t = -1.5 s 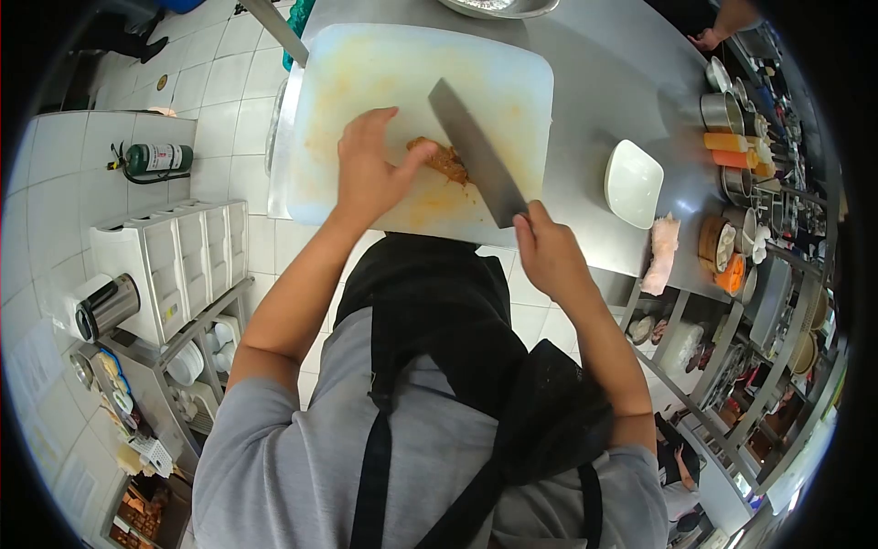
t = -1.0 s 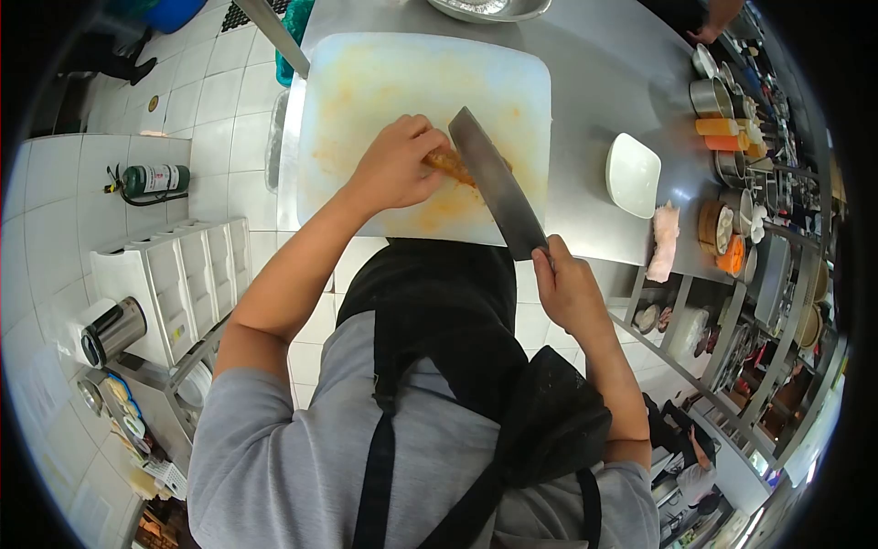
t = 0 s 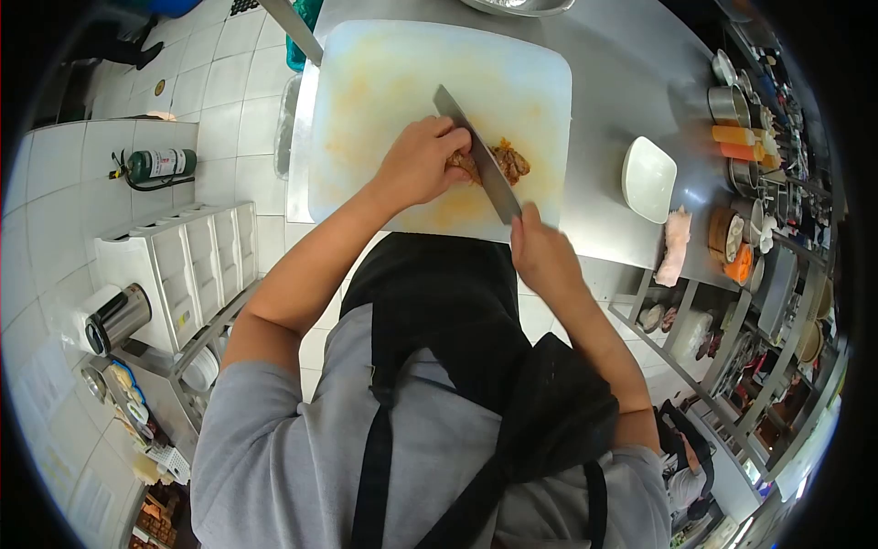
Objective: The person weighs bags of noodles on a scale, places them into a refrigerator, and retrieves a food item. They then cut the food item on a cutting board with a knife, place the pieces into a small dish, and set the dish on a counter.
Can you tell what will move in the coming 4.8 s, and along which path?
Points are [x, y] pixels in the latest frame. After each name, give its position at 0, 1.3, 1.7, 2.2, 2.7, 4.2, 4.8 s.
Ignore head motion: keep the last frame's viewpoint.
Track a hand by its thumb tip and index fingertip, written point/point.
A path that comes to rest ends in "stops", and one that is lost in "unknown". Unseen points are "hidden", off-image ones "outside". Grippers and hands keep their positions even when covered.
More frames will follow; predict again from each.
steel cleaver: [487, 170] [482, 166] [478, 165] [511, 176] [510, 213] [518, 97] [518, 97]
left hand: [468, 169]/[460, 148] [462, 166]/[456, 144] [461, 164]/[454, 139] [427, 163]/[410, 147] [447, 165]/[439, 148] [444, 194]/[483, 123] [467, 166]/[507, 140]
right hand: [520, 223]/[531, 219] [518, 226]/[527, 223] [510, 216]/[520, 214] [545, 233]/[555, 232] [540, 265]/[552, 266] [527, 169]/[557, 127] [500, 182]/[514, 156]

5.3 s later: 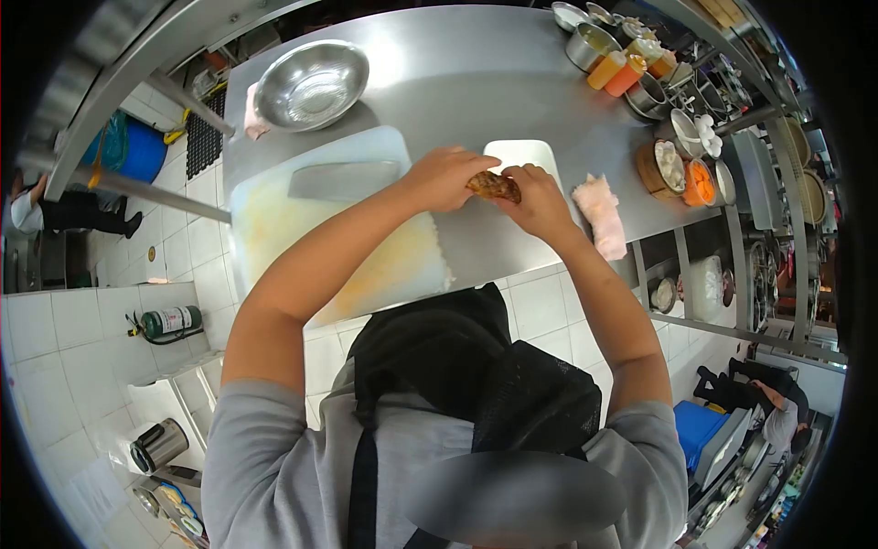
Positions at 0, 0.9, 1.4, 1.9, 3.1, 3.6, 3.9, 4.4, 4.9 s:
browned fried meat piece: [492, 187] [519, 177] [462, 141] [247, 441] outside outside outside outside hidden
small white square dish: [523, 165] [517, 178] [462, 136] [239, 438] outside stops
left hand: [467, 184]/[496, 161] [374, 222]/[342, 195] [432, 470]/[430, 476] [471, 494]/[473, 499] [501, 465]/[510, 455] [496, 495]/[506, 493] [383, 538]/[384, 537] [417, 430]/[412, 429] [411, 466]/[414, 466]
right hand: [499, 197]/[507, 173] [558, 188]/[552, 185] [509, 133]/[498, 135] [257, 455]/[259, 452] [321, 487]/[318, 483] [290, 410]/[291, 408] [477, 352]/[473, 344] [507, 276]/[504, 262] [422, 201]/[399, 176]

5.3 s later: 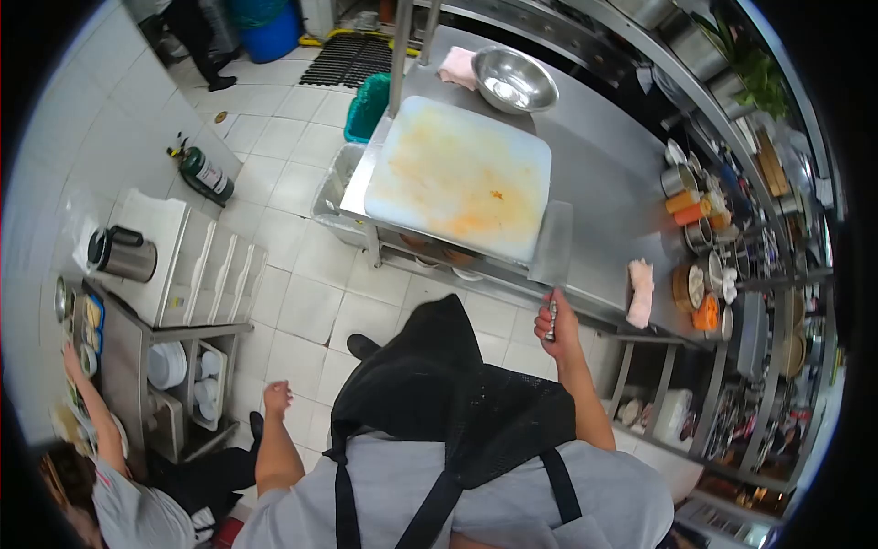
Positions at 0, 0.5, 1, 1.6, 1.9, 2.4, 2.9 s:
steel cleaver: [553, 258] [524, 243] [405, 172] [324, 126] [325, 131] [396, 181] [482, 175]
left hand: [285, 377]/[285, 380] [283, 275]/[283, 273] [311, 185]/[313, 164] [321, 124]/[340, 102] [334, 98]/[349, 81] [294, 192]/[295, 185] [272, 194]/[271, 195]
right hand: [557, 284]/[547, 293] [518, 281]/[509, 292] [418, 212]/[412, 226] [327, 168]/[323, 181] [324, 178]/[320, 191] [377, 228]/[374, 245] [466, 226]/[481, 225]

